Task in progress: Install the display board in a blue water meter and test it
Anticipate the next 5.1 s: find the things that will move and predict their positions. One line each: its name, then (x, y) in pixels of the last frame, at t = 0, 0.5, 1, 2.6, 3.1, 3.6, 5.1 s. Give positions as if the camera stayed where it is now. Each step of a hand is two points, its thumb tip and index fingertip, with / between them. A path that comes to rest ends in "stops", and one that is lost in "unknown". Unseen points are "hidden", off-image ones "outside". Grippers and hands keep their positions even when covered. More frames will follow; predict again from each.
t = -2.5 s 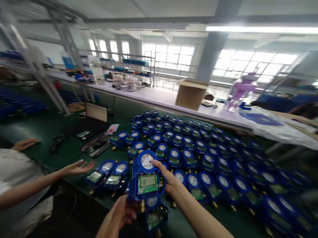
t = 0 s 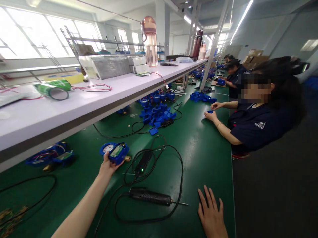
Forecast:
blue water meter with fitted display: (115, 153) (130, 138) (131, 129) (84, 150) stops
left hand: (111, 151)/(113, 152) (126, 135)/(128, 136) (129, 127)/(130, 129) unknown

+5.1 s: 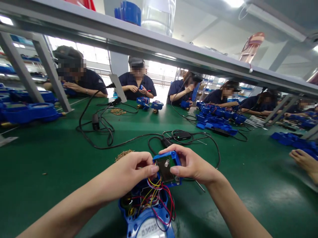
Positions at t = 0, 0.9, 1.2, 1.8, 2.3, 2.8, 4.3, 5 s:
green display board in blue holder: (167, 168) (166, 171) (167, 175) (163, 178) (167, 167) (166, 170) (167, 171) (166, 179)
left hand: (162, 168)/(151, 175) (154, 172)/(151, 174) (157, 173)/(166, 153) (157, 174)/(166, 156) (158, 164)/(158, 151) (158, 180)/(151, 177) (157, 183)/(151, 190) (154, 187)/(151, 188)
right hand: (169, 172)/(161, 154) (168, 167)/(158, 157) (169, 168)/(157, 159) (168, 175)/(152, 161) (166, 167)/(157, 155) (163, 172)/(157, 157) (162, 168)/(158, 161) (160, 186)/(155, 168)

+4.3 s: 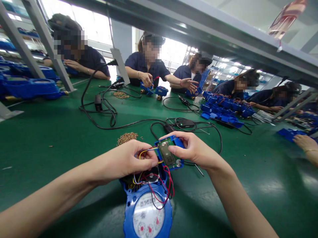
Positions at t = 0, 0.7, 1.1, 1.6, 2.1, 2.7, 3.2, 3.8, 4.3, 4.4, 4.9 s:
green display board in blue holder: (169, 153) (168, 160) (167, 161) (165, 161) (166, 161) (165, 161) (165, 161) (166, 162) (166, 162) stops
right hand: (165, 149)/(161, 143) (162, 164)/(158, 148) (157, 169)/(153, 149) (155, 169)/(154, 149) (157, 169)/(154, 149) (156, 168)/(153, 149) (157, 166)/(153, 148) (158, 165)/(153, 148) (159, 165)/(155, 149) (160, 166)/(154, 149) (163, 171)/(155, 151)

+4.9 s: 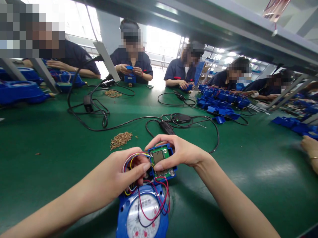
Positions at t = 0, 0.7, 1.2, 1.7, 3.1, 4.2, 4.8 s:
left hand: (151, 167)/(147, 173) (151, 168)/(148, 173) (145, 162)/(146, 147) (154, 158)/(144, 162) (148, 163)/(140, 165) (150, 159)/(139, 164) (147, 151)/(146, 150)
right hand: (154, 172)/(147, 151) (155, 174)/(148, 151) (155, 172)/(152, 145) (156, 175)/(156, 148) stops

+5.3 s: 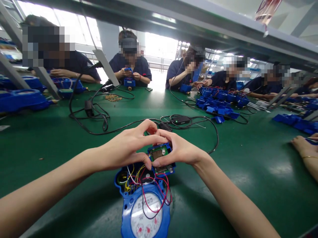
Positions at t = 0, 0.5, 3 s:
green display board in blue holder: (161, 160) (156, 165) (141, 156)
left hand: (155, 161)/(166, 144) (150, 173)/(170, 142) (135, 164)/(133, 147)
right hand: (153, 170)/(156, 147) (147, 178)/(145, 151) (148, 166)/(144, 163)

